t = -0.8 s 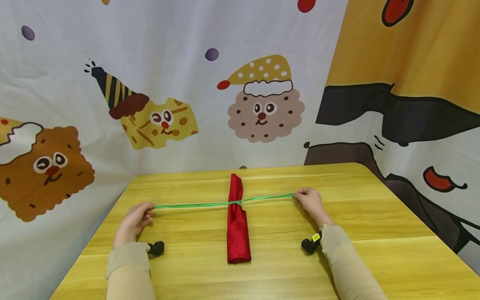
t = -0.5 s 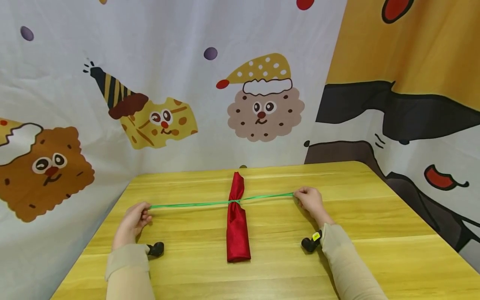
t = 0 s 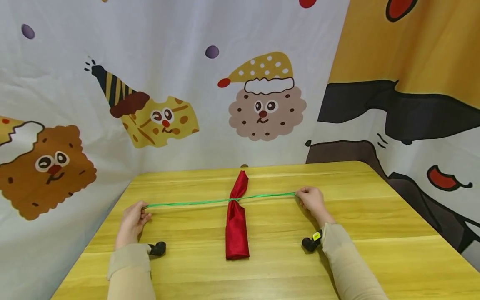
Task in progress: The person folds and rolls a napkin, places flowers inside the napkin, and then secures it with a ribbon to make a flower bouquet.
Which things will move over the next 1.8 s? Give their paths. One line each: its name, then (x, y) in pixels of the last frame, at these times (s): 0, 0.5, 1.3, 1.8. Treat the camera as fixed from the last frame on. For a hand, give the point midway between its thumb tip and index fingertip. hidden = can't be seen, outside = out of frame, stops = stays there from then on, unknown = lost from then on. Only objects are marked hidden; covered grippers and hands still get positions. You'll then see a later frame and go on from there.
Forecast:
left hand: (146, 206) (147, 206) (156, 206) unknown

